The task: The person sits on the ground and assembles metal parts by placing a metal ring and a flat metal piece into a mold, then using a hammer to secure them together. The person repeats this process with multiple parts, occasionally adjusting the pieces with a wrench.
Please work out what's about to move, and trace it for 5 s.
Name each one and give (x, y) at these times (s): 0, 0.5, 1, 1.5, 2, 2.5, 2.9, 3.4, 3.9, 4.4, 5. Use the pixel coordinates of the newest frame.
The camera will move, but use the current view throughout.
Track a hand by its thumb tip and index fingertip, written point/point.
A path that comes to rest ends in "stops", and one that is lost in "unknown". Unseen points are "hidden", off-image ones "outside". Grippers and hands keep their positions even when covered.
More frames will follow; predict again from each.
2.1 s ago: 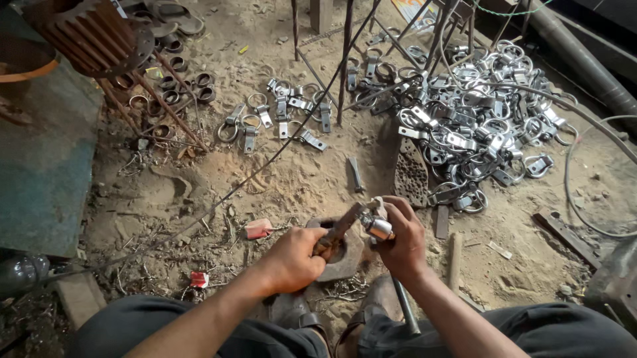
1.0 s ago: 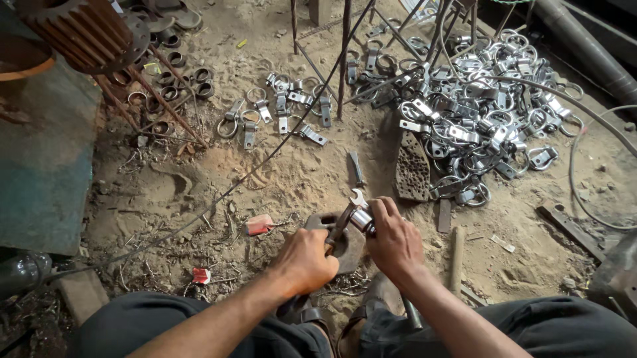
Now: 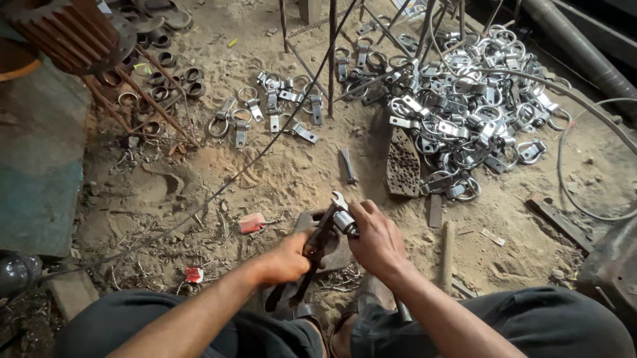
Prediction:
rusty long-handled pliers: (316, 246) (321, 243) (320, 246) (324, 243) (324, 242) (325, 238) (304, 220) (308, 226) stops
small silver open-end wrench: (341, 203) (346, 203) (342, 205) (348, 204) (351, 207) (352, 201) (360, 197) (361, 202) (362, 206) (353, 215) (351, 211)
chrome ring with bolted bracket: (344, 221) (350, 220) (347, 223) (353, 223) (356, 223) (355, 218) (325, 189) (329, 197) (332, 200) (328, 203) (328, 197)
left hand: (309, 264)/(322, 246) (321, 260)/(331, 243) (310, 268)/(315, 258) (320, 259)/(328, 242) (324, 262)/(338, 250) (319, 256)/(325, 252) (308, 238)/(317, 229) (305, 247)/(319, 235) (309, 251)/(322, 242) (310, 246)/(319, 240) (310, 242)/(321, 234)
right hand: (357, 233)/(351, 210) (351, 233)/(355, 219) (354, 235)/(352, 216) (350, 233)/(354, 212) (349, 225)/(355, 212) (349, 226)/(358, 198) (370, 209)/(370, 206) (367, 210)/(372, 208) (364, 212)/(381, 221) (354, 218)/(374, 234) (353, 216)/(366, 240)

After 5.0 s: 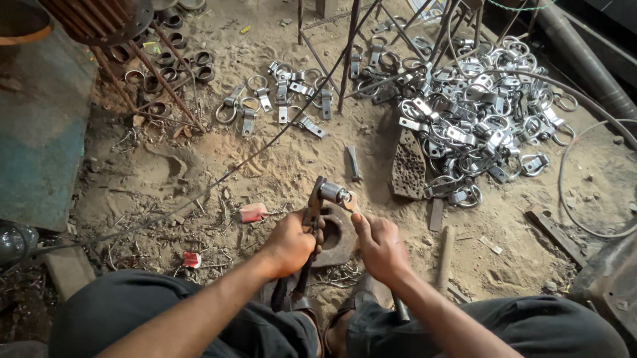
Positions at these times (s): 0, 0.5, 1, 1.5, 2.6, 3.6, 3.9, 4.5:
rusty long-handled pliers: (312, 217) (318, 206) (306, 201) (314, 214) (312, 197) (286, 188) (290, 191) (293, 191)
small silver open-end wrench: (354, 208) (356, 213) (359, 201) (365, 202) (393, 195) hidden hidden (352, 157)
chrome ring with bolted bracket: (332, 192) (343, 193) (330, 181) (336, 190) (328, 206) (339, 191) (336, 192) hidden
left hand: (311, 235)/(323, 228) (316, 229)/(318, 213) (305, 216)/(311, 205) (314, 237)/(327, 226) (308, 210)/(312, 204) (288, 212)/(289, 202) (292, 215)/(293, 205) (295, 212)/(298, 200)
right hand: (357, 213)/(367, 238) (359, 222)/(357, 250) (361, 210)/(361, 237) (364, 207)/(378, 219) (403, 202)/(393, 226) (344, 196)/(348, 187) (334, 198)/(335, 194) (350, 162)/(354, 159)

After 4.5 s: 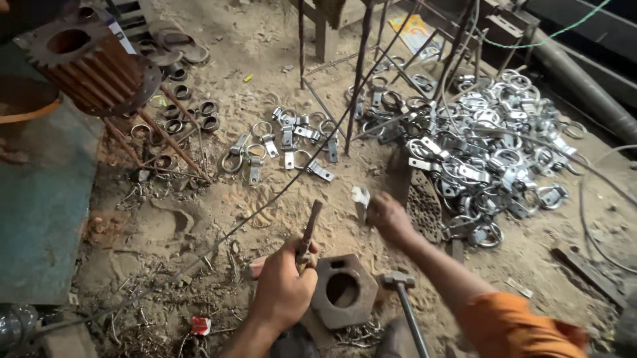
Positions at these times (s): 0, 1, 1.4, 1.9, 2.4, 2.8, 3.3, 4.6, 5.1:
rusty long-handled pliers: (306, 244) (340, 295) (343, 306) (347, 304) (350, 300) (349, 303) (349, 309) outside outside
small silver open-end wrench: (362, 200) (423, 221) (408, 231) (422, 235) (420, 243) (404, 253) (395, 250) (374, 333) (363, 344)
chrome ring with bolted bracket: hidden (384, 245) (376, 255) (381, 256) (383, 259) (377, 267) (369, 263) (335, 315) (329, 327)
left hand: (309, 267)/(311, 253) (338, 320)/(358, 304) (345, 331)/(360, 311) (349, 327)/(366, 306) (359, 324)/(365, 312) (354, 328)/(366, 305) (353, 322)/(363, 314) outside outside
right hand: (361, 205)/(365, 202) (415, 242)/(402, 247) (398, 252)/(389, 262) (408, 249)/(396, 252) (407, 260)/(397, 267) (399, 269)/(401, 262) (388, 263)/(388, 264) (393, 340)/(401, 346) (371, 349)/(396, 357)

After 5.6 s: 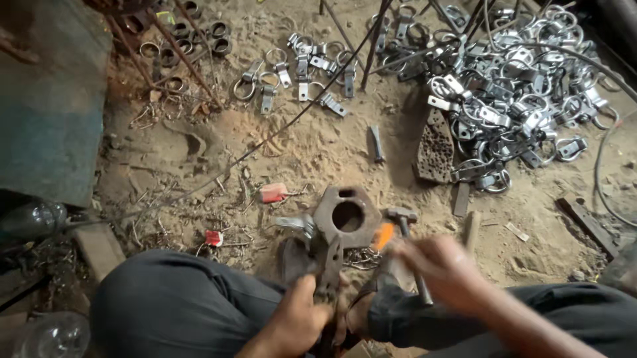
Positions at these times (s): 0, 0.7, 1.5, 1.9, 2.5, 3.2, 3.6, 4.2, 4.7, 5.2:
rusty long-handled pliers: (327, 280) (249, 174) hidden hidden hidden hidden hidden hidden hidden hidden
small silver open-end wrench: (388, 240) (393, 229) (371, 234) (364, 232) (364, 237) (397, 218) (376, 244) (370, 242) (387, 204) (399, 207)
chrome ring with bolted bracket: (298, 228) (275, 208) (275, 208) (275, 208) (275, 208) (275, 208) (275, 208) (277, 213) (350, 200) (375, 210)
left hand: (332, 305)/(339, 285) (258, 187)/(250, 180) (263, 206)/(252, 195) (242, 194)/(237, 183) outside (79, 108)/(75, 83) (283, 171)/(280, 164) (272, 196)/(282, 187) (345, 185)/(331, 169) (342, 175)/(370, 176)
right hand: (395, 250)/(404, 275) (385, 243)/(389, 251) (376, 251)/(378, 239) (372, 250)/(375, 242) (374, 254)/(373, 242) (409, 225)/(393, 237) (389, 255)/(388, 253) (382, 253)/(378, 244) (376, 217)/(372, 204) (399, 218)/(390, 227)

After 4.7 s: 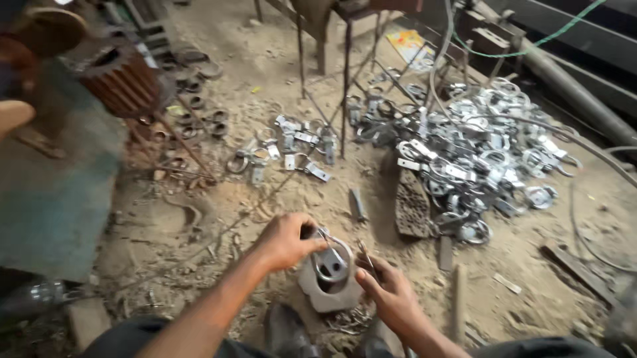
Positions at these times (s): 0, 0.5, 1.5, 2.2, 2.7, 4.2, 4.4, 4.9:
small silver open-end wrench: (369, 261) (380, 262) (371, 273) (367, 275) (371, 275) (360, 311) (359, 298) (363, 297)
chrome ring with bolted bracket: (330, 259) (352, 266) (342, 282) (334, 282) (335, 287) (331, 306) (335, 299) (326, 285)
left hand: (327, 244)/(313, 230) (317, 234)/(347, 234) (337, 240)/(346, 267) (325, 240)/(339, 265) (333, 243)/(341, 272) (346, 265)/(347, 296) (337, 255)/(346, 279) (327, 243)/(335, 269)
right hand: (358, 274)/(356, 261) (381, 273)/(373, 283) (380, 283)/(376, 271) (378, 286)/(375, 274) (383, 286)/(379, 276) (366, 319)/(385, 345) (366, 307)/(379, 334) (368, 309)/(387, 331)

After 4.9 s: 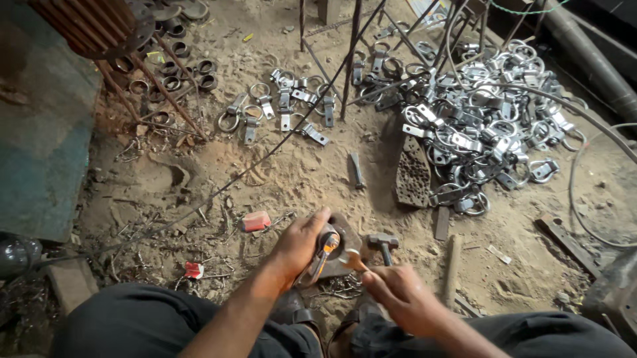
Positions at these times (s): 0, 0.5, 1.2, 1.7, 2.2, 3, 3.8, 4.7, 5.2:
small silver open-end wrench: (359, 266) (363, 273) (361, 284) (355, 268) (358, 271) (363, 277) (358, 272) (365, 275) (357, 262)
chrome ring with bolted bracket: (323, 254) (319, 280) (329, 279) (334, 265) (328, 257) (324, 281) (333, 269) (326, 280) (334, 262)
left hand: (325, 210)/(332, 237) (343, 236)/(344, 259) (348, 239)/(336, 271) (334, 224)/(340, 243) (326, 211)/(337, 230) (346, 236)/(348, 260) (336, 228)/(342, 248) (347, 235)/(345, 264) (333, 218)/(342, 239)
right hand: (364, 278)/(381, 298) (369, 283)/(392, 294) (367, 288)/(390, 307) (364, 278)/(372, 303) (362, 282)/(379, 306) (372, 282)/(394, 304) (368, 278)/(382, 306) (376, 284)/(397, 298) (366, 271)/(379, 298)

